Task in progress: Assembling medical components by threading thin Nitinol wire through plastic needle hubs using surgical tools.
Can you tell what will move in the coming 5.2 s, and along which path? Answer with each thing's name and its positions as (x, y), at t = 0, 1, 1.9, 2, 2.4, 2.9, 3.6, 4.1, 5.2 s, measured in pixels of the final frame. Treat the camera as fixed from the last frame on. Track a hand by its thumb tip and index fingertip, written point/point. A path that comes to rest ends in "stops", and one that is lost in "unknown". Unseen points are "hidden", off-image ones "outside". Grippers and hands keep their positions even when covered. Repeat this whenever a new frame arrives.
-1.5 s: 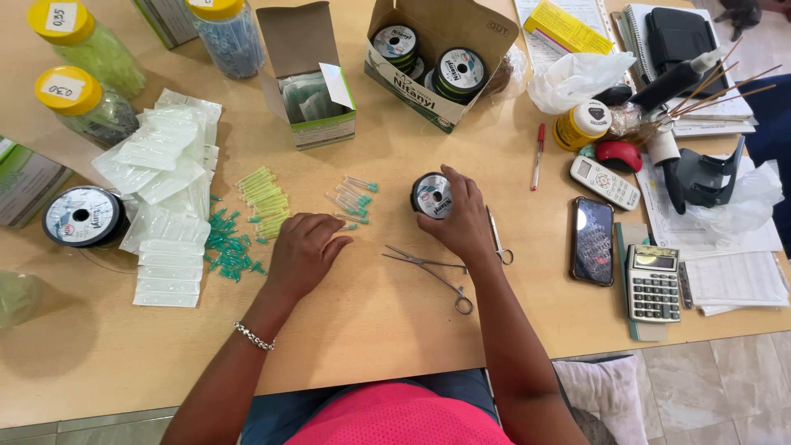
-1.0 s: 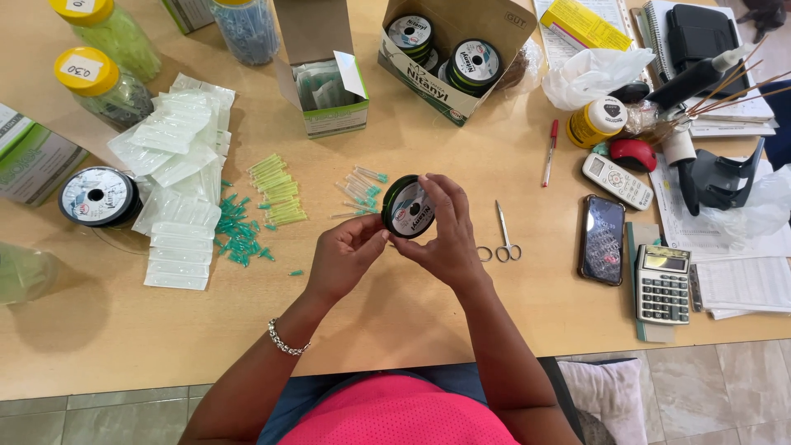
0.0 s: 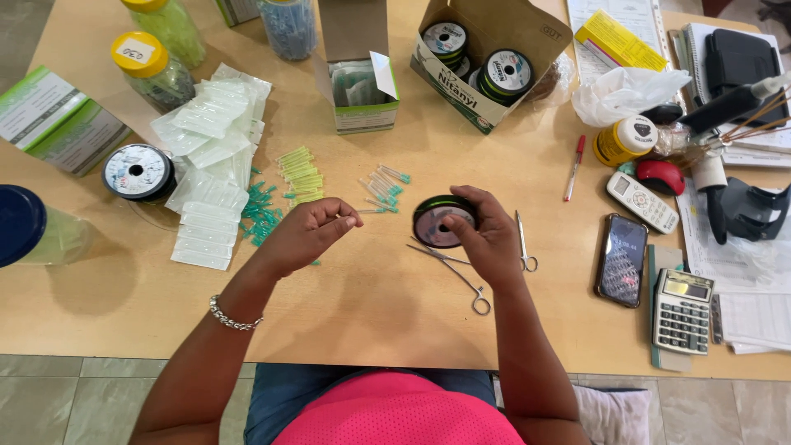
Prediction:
black Nitanyl thread spool: (444, 222) (481, 254) (474, 290) (480, 285) (489, 272) (499, 257) (483, 247) (458, 216) (460, 215)
left hand: (354, 219)/(359, 225) (149, 169)/(156, 161) unknown
right hand: (448, 219)/(459, 187) (476, 243)/(471, 221) (454, 283)/(441, 267) (462, 280)/(450, 260) (477, 253)/(465, 252) (477, 235)/(470, 235) (461, 229)/(460, 224) (437, 179)/(451, 186) (530, 265)/(534, 255)

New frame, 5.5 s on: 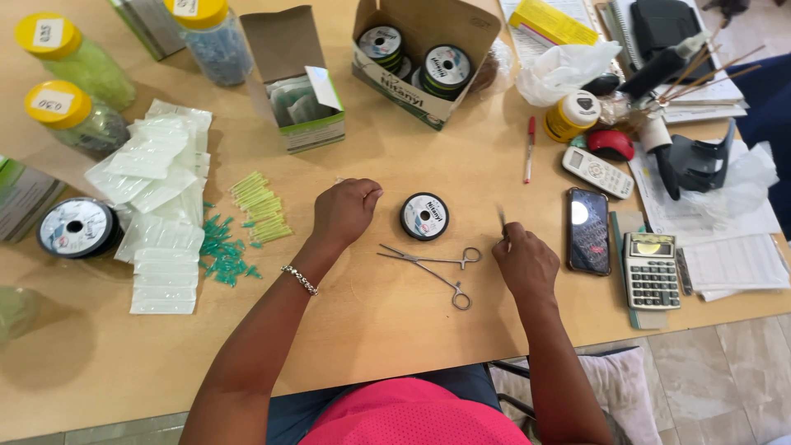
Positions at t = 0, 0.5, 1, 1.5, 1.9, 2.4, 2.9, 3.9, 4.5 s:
small steel scissors: (504, 230) (393, 216) (480, 210) (465, 225) stops
needle with green hub: (334, 228) (334, 228) (334, 228) (334, 228) (334, 228) (343, 231) (356, 269) hidden (340, 267)
clear plastic needle cap: (324, 229) (324, 229) (324, 229) (324, 229) (324, 229) (335, 248) (347, 272) (291, 236) (291, 236)
thin translucent length of thread: hidden hidden (353, 191) (385, 253) (372, 260) (426, 238) hidden hidden (353, 252)
left hand: (378, 193)/(379, 193) (376, 195)/(378, 197) (351, 190)/(355, 187) (373, 255)/(379, 255) (369, 255)/(372, 271) (334, 241)/(339, 235) (350, 272)/(356, 271) (360, 264)/(365, 249) (347, 256)/(349, 239)
right hand: (505, 244)/(508, 237) (391, 212)/(389, 235) (478, 237)/(489, 228) (409, 256)/(411, 240) (391, 254)/(391, 253) (426, 239)/(429, 229) (366, 266)/(365, 263) (360, 262)/(360, 258) (361, 254)/(357, 247)

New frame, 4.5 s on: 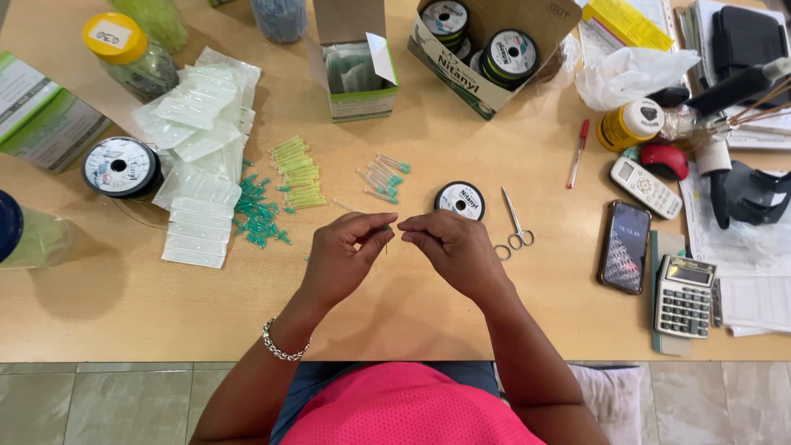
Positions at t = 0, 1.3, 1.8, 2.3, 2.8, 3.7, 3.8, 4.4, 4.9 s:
needle with green hub: (386, 242) (357, 223) (358, 223) (352, 222) (341, 213) (342, 216) (342, 216) (347, 217) (349, 217)
thin translucent length of thread: (398, 229) (396, 255) (395, 255) (385, 249) (395, 250) hidden hidden (386, 251) (384, 254)
left hand: (389, 232)/(394, 216) (363, 229)/(365, 205) (362, 230)/(365, 206) (358, 227)/(359, 205) (347, 218)/(339, 187) (348, 220)/(335, 187) (347, 220)/(332, 187) (354, 222)/(338, 187) (354, 224)/(335, 187)
right hand: (406, 232)/(403, 224) (406, 251)/(405, 257) (404, 252)/(403, 255) (393, 251)/(391, 244) (398, 249)/(403, 246) (390, 251)/(399, 232) (401, 249)/(408, 237) (391, 251)/(394, 247) (391, 255)/(401, 243)

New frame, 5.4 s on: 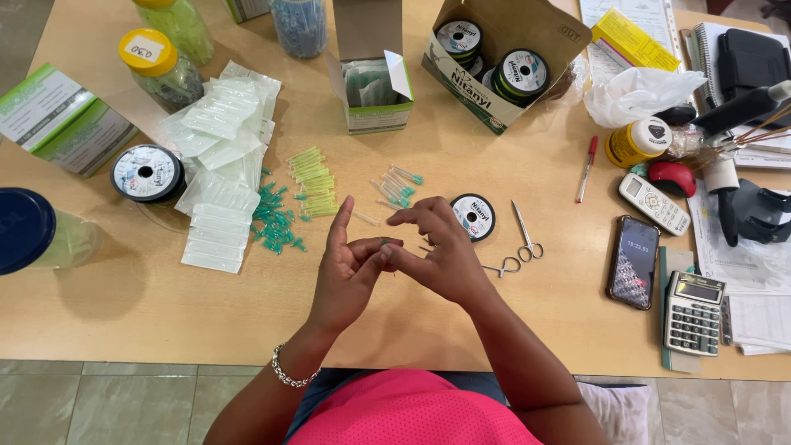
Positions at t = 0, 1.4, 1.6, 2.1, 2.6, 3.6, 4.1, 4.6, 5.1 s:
needle with green hub: (387, 253) (382, 244) (378, 242) (372, 242) (369, 239) (345, 228) (366, 241) stops
thin translucent length of thread: hidden (390, 208) (393, 203) (375, 228) (401, 218) (376, 226) (364, 230) (362, 230) (371, 198)
left hand: (385, 254)/(348, 201) (381, 249)/(382, 234) (378, 248)/(379, 232) (372, 247)/(371, 232) (368, 243)/(368, 230) (343, 234)/(342, 223) (364, 246)/(355, 229) stops
right hand: (385, 247)/(394, 218) (397, 202)/(394, 197) (406, 191)/(403, 190) (423, 155)/(425, 139) (364, 213)/(367, 206) (389, 239)/(389, 226) (363, 232)/(363, 229) (366, 235)/(365, 231) (377, 203)/(376, 201)

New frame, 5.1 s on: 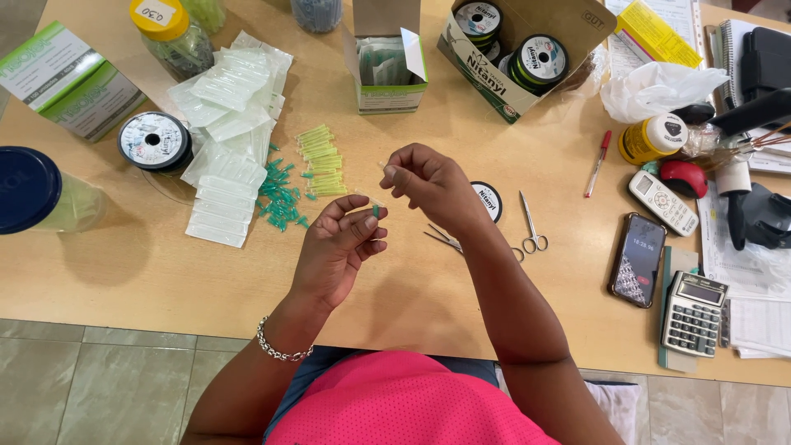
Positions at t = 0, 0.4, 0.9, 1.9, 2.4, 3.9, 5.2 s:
thin translucent length of thread: (381, 173) (375, 197) (368, 193) (373, 197) stops
right hand: (387, 178)/(386, 176) (372, 199)/(374, 194) (367, 192)/(367, 189) (379, 190)/(376, 202) (369, 206)/(374, 183) (369, 199)/(375, 185) (369, 199)/(375, 184)

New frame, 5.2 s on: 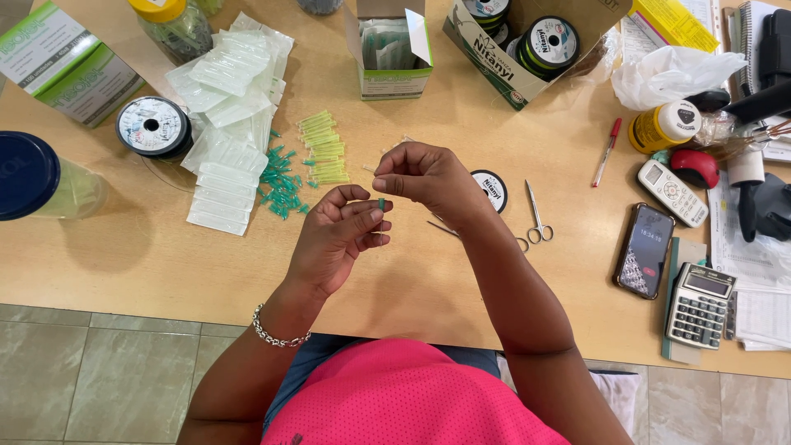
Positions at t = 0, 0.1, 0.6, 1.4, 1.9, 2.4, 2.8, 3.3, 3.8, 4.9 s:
long steel forceps: (451, 231) (451, 231) (451, 231) (451, 231) (451, 231) (451, 231) (451, 231) (483, 241) (477, 254) (412, 256)
needle with green hub: (381, 205) (381, 205) (382, 205) (359, 192) (380, 182) (380, 216) (372, 195) (375, 193) stops
thin translucent length of thread: (376, 189) (376, 189) (376, 187) hidden hidden hidden (395, 194) (397, 195) (394, 192) hidden
left hand: (380, 212)/(366, 197) (380, 212)/(367, 197) (380, 212)/(366, 197) (362, 196)/(348, 183) (368, 233)/(354, 209) (377, 218)/(375, 209) (363, 200)/(362, 196) stops
right hand: (371, 187)/(377, 171) (370, 187)/(377, 171) (372, 185)/(378, 162) (366, 212)/(367, 203) (396, 194)/(393, 185) (391, 211)/(398, 211) (482, 248)/(483, 226) (501, 275)/(503, 247) (502, 288)/(503, 265) (429, 321)/(407, 290)

